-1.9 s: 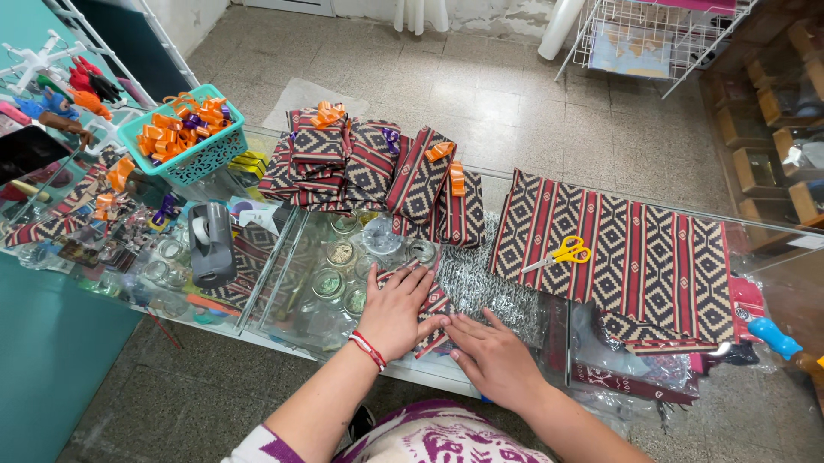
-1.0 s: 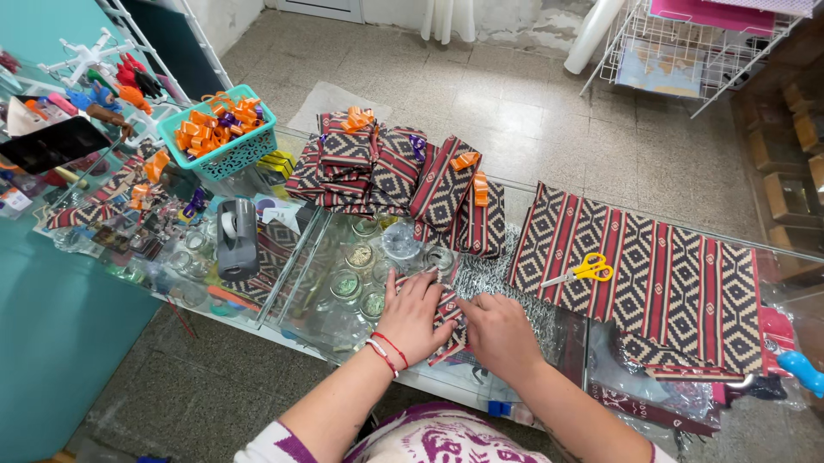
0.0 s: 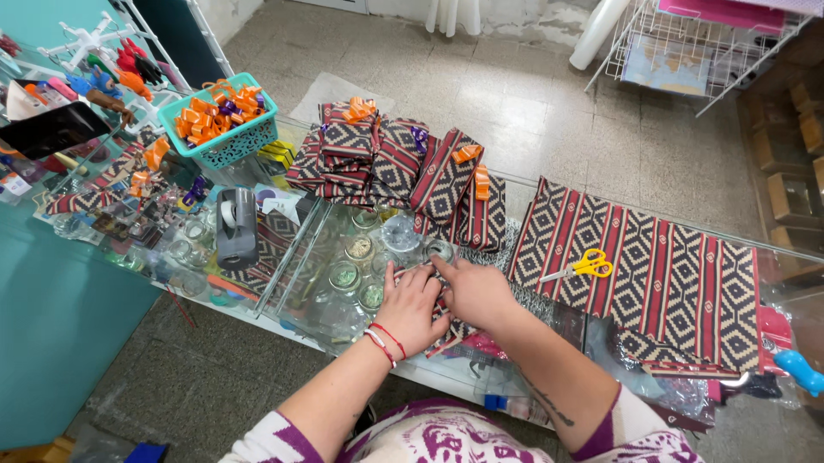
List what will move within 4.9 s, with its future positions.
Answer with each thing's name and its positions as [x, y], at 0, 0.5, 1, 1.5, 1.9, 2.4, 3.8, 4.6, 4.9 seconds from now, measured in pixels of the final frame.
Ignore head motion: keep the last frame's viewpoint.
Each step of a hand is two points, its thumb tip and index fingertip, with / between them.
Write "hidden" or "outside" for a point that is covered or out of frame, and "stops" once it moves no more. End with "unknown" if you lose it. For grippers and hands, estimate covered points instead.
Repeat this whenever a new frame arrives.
small patterned wrapping paper packet: [442, 311] [442, 312] [444, 314] [437, 309] [430, 312] [423, 310] [433, 310] [440, 302] [439, 303]
left hand: [446, 322]/[435, 298] [449, 319]/[437, 294] [457, 315]/[445, 288] [412, 316]/[420, 293] [403, 318]/[416, 311] [397, 325]/[405, 324] [412, 323]/[438, 287] [445, 320]/[439, 316] [442, 327]/[445, 314]
right hand: [450, 293]/[434, 261] [466, 319]/[454, 291] [468, 330]/[469, 319] [469, 323]/[467, 298] [462, 318]/[449, 299] [462, 318]/[445, 297] [445, 322]/[437, 297] [473, 317]/[451, 281] [457, 317]/[446, 285]

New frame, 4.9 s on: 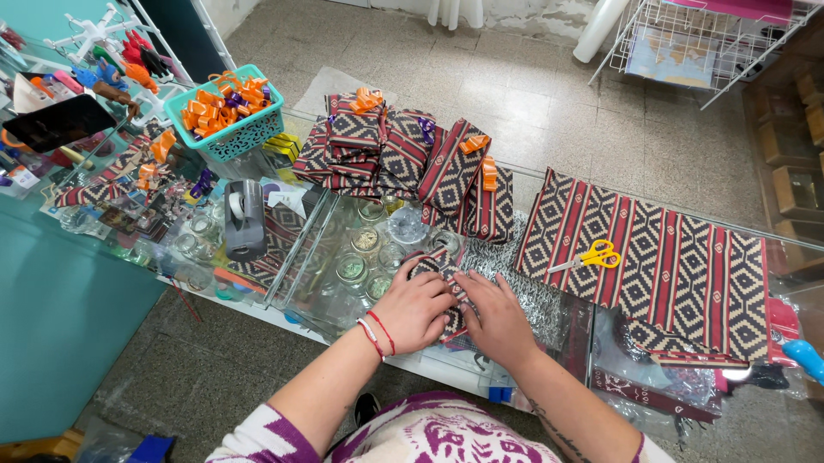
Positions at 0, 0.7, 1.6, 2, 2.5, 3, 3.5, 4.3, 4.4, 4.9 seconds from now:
small patterned wrapping paper packet: [447, 295] [446, 299] [444, 298] [444, 298] [444, 295] [436, 283] [429, 287] [419, 280] stops
left hand: [450, 318]/[453, 304] [431, 328]/[437, 297] [430, 337]/[444, 295] [430, 335]/[433, 297] [434, 328]/[438, 294] [434, 305]/[429, 290] [428, 297]/[416, 295] [405, 264]/[397, 269] [400, 259]/[392, 264] [390, 272]/[388, 277]
right hand: [464, 308]/[454, 277] [465, 307]/[453, 285] [453, 302]/[451, 283] [453, 298]/[451, 283] [459, 291]/[465, 286] [453, 288]/[458, 285] [438, 304]/[433, 297] [442, 301]/[439, 294] stops

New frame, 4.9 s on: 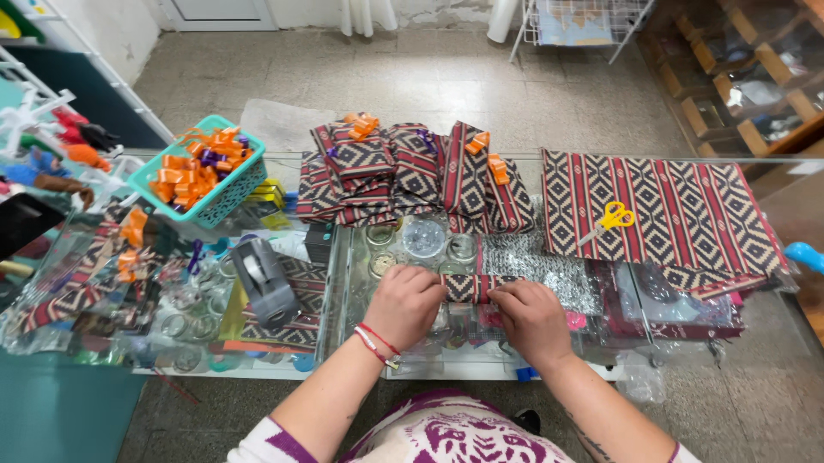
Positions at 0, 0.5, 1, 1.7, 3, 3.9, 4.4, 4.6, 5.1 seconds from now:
small patterned wrapping paper packet: [467, 288] [443, 281] [439, 280] [439, 279] [437, 278] [443, 281] [447, 282] [447, 279] [464, 278]
piece of clear tape: hidden hidden hidden [276, 297] [287, 310] [294, 317] [311, 318] hidden hidden
left hand: [442, 293]/[440, 298] [266, 307]/[258, 303] [277, 303]/[281, 307] [278, 298]/[283, 301] [288, 312]/[295, 311] [292, 314]/[306, 318] [317, 320]/[331, 323] [385, 304]/[395, 311] [457, 280]/[451, 284]
right hand: [499, 301]/[491, 298] [474, 294]/[464, 290] [468, 296]/[463, 286] [468, 295]/[462, 285] [470, 295]/[460, 285] [472, 314]/[460, 291] [470, 314]/[459, 290] [473, 314]/[463, 297] [477, 316]/[478, 309]

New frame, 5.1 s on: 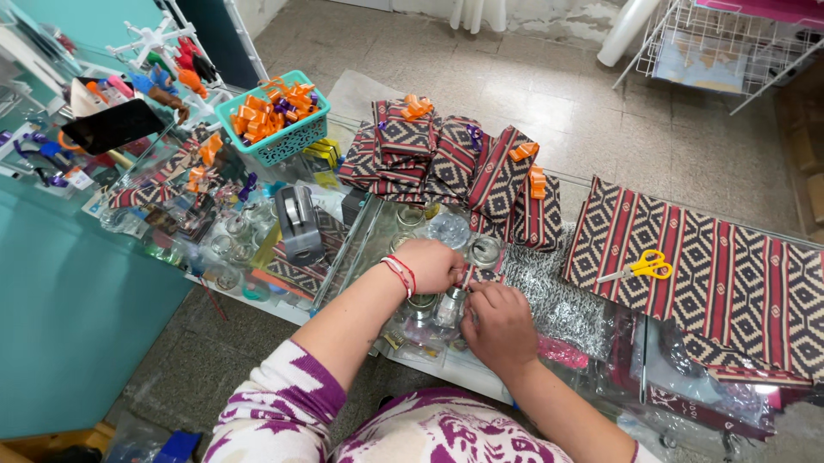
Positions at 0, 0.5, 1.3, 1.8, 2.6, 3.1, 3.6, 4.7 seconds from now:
small patterned wrapping paper packet: [467, 274] [469, 274] [456, 272] [462, 276] [463, 276] [454, 280] [450, 286] [448, 285]
left hand: [461, 274]/[456, 277] [462, 273]/[453, 273] [453, 275]/[415, 270] [447, 279]/[442, 276] [477, 307]/[489, 271] [468, 303]/[478, 282] [468, 307]/[474, 280] [476, 314]/[481, 272]
right hand: [468, 312]/[470, 307] [469, 312]/[471, 308] [469, 313]/[470, 309] [471, 309]/[470, 307] [498, 313]/[491, 293] [489, 311]/[483, 298] [497, 310]/[481, 288] [482, 294]/[486, 295]

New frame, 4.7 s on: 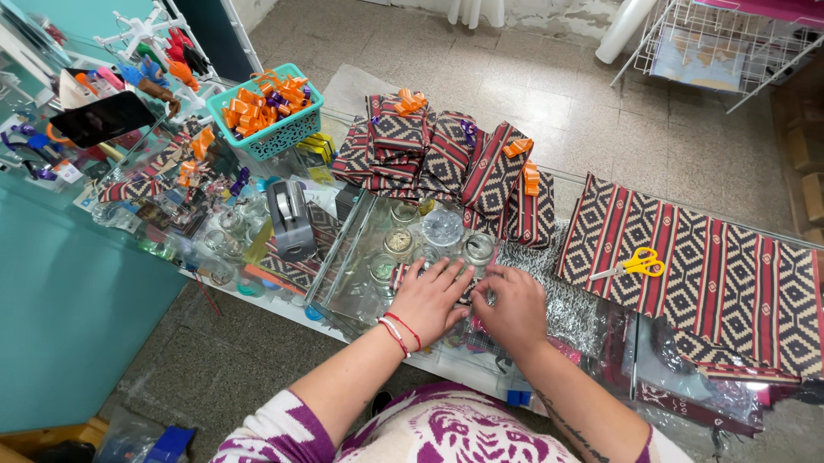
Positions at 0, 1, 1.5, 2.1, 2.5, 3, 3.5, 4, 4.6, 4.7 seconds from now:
small patterned wrapping paper packet: [440, 283] [439, 284] [440, 284] [438, 283] [437, 284] [438, 283] [426, 265] [427, 271] [420, 276] [421, 276]
left hand: [469, 312]/[474, 270] [467, 312]/[473, 267] [466, 311]/[472, 266] [467, 311]/[473, 266] [466, 311]/[473, 267] [464, 310]/[473, 268] [444, 307]/[456, 299] [439, 321]/[438, 322] stops
right hand: [474, 292]/[479, 293] [476, 284]/[485, 286] [477, 297]/[478, 294] [474, 300]/[475, 298] [474, 298]/[479, 294] [474, 299]/[480, 290] [465, 303]/[470, 310] [452, 316]/[463, 319] [455, 315]/[460, 313] [455, 314]/[459, 310]

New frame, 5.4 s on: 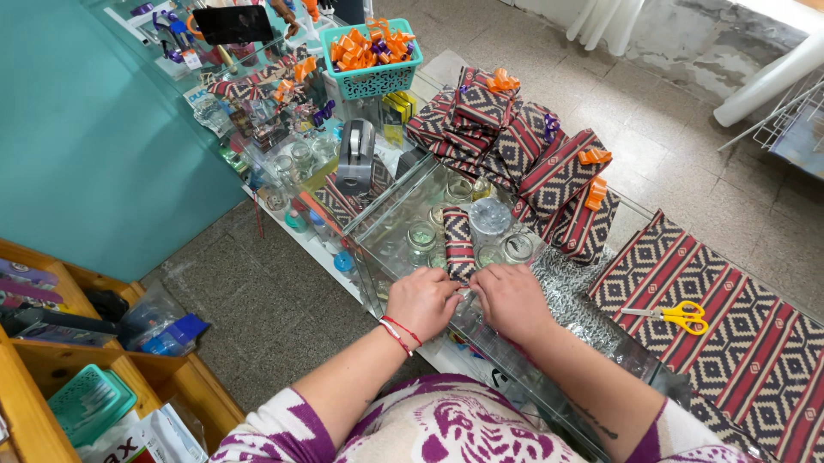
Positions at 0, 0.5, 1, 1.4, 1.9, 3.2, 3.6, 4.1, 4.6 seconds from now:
left hand: [457, 298]/[457, 290] [457, 288]/[454, 289] [454, 284]/[445, 290] [453, 284]/[442, 287] [443, 279]/[439, 287] [362, 174]/[360, 177] [364, 179]/[360, 177] [357, 174]/[357, 179] [353, 187]/[355, 189]
right hand: [472, 288]/[480, 287] [472, 289]/[478, 289] [471, 287]/[478, 295] [476, 290]/[484, 293] [457, 315]/[454, 283] [447, 317]/[453, 284] stops

